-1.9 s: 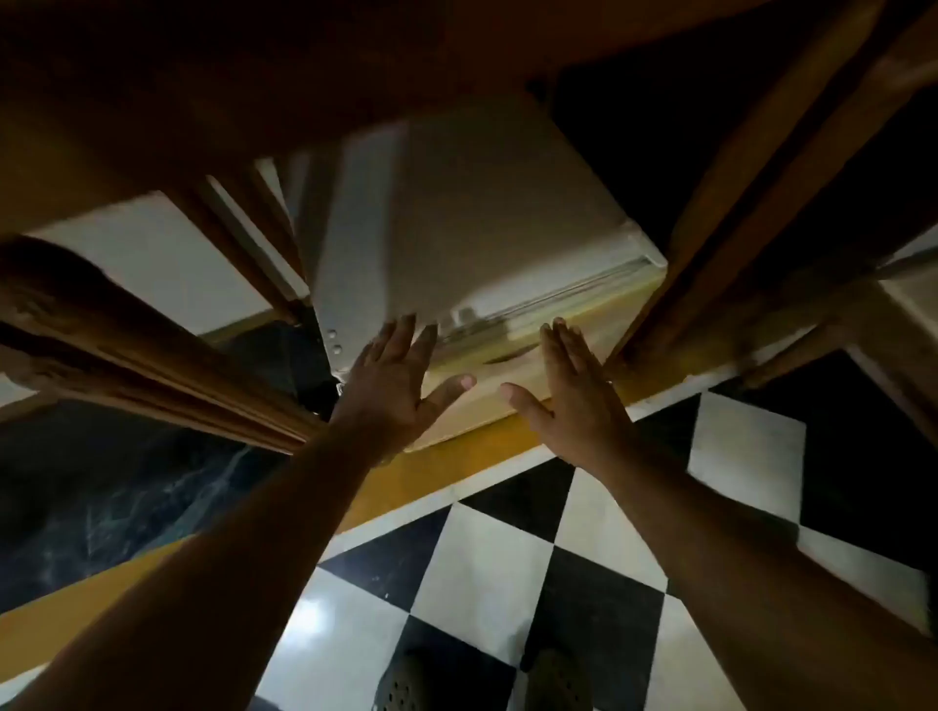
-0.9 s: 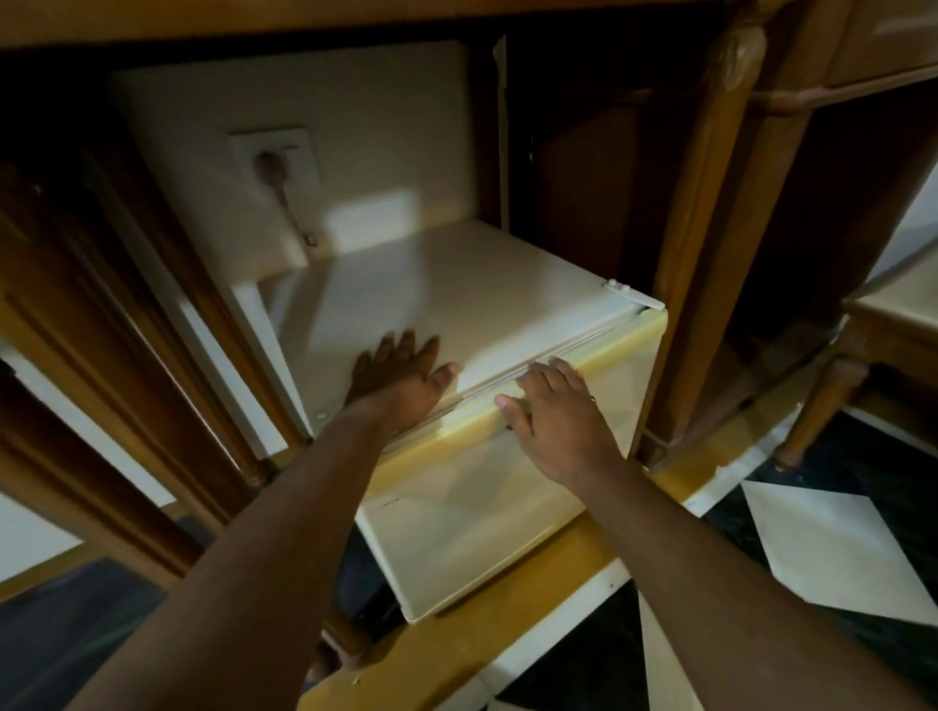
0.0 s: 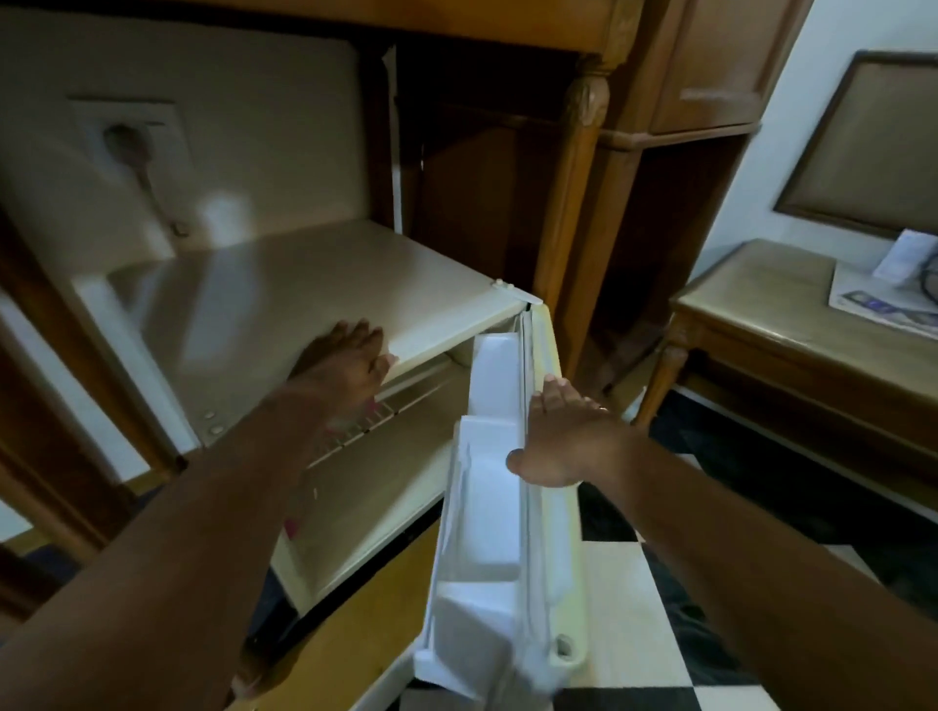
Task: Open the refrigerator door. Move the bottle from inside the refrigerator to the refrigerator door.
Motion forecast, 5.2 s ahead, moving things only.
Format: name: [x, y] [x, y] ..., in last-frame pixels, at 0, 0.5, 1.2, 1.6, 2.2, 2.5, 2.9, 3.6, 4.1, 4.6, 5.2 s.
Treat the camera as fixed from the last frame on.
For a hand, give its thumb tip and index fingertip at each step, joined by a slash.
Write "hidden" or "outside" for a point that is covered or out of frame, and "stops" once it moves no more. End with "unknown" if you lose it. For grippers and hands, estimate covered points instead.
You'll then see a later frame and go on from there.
cream mini refrigerator door: [513, 528] [648, 443] stops
clear bottle with pink cap: hidden hidden [594, 526] [566, 492] [537, 439] stops
clear bottle with pink cap: [352, 422] [352, 422] hidden hidden hidden hidden [352, 418] [377, 419] [548, 461] [579, 454] [572, 462]
left hand: [387, 354]/[378, 325] [387, 353]/[382, 328] [455, 336]/[448, 304] [455, 336]/[449, 303] [456, 335]/[449, 303] [454, 328]/[449, 304] [437, 320]/[438, 303] stops
right hand: [515, 449]/[540, 385] [414, 478]/[432, 422] [563, 511]/[576, 493] [538, 473]/[546, 445] [529, 436]/[549, 410] [525, 416]/[566, 380] [374, 422]/[375, 382] [405, 419]/[410, 413] [524, 436]/[534, 425] [574, 427]/[582, 420] [516, 410]/[531, 408]

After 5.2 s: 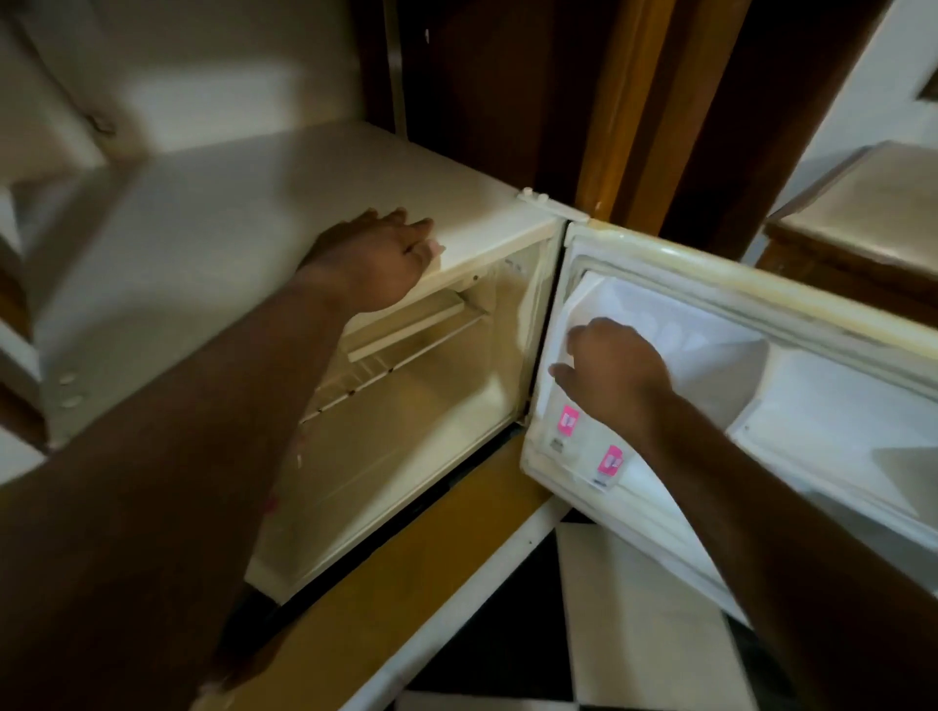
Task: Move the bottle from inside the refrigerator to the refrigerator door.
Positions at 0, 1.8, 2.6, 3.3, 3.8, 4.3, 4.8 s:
clear bottle with pink cap: hidden hidden [679, 448] [659, 474] [661, 472] [669, 452] [682, 462]

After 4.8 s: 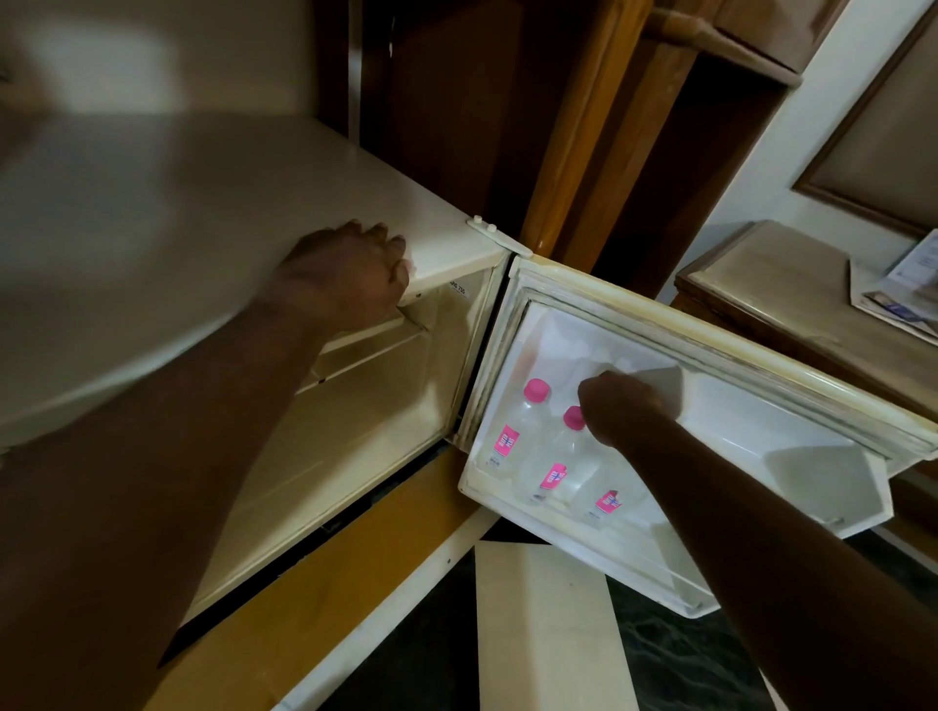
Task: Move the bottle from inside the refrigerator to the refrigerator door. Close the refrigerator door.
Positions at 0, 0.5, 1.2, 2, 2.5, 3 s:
cream mini refrigerator door: [682, 440] [665, 444] [654, 503] [443, 536] [325, 480] [346, 416]
clear bottle with pink cap: [613, 487] [665, 555] [665, 555] hidden hidden hidden
left hand: [400, 263]/[393, 241] [398, 266]/[394, 243] [398, 265]/[398, 237] [355, 267]/[339, 243] [283, 288]/[240, 254] [228, 336]/[183, 292]
right hand: [597, 418]/[603, 410] [699, 369]/[723, 331] [695, 420]/[701, 372] [493, 426]/[473, 376] [340, 344]/[342, 293] [312, 317]/[336, 272]

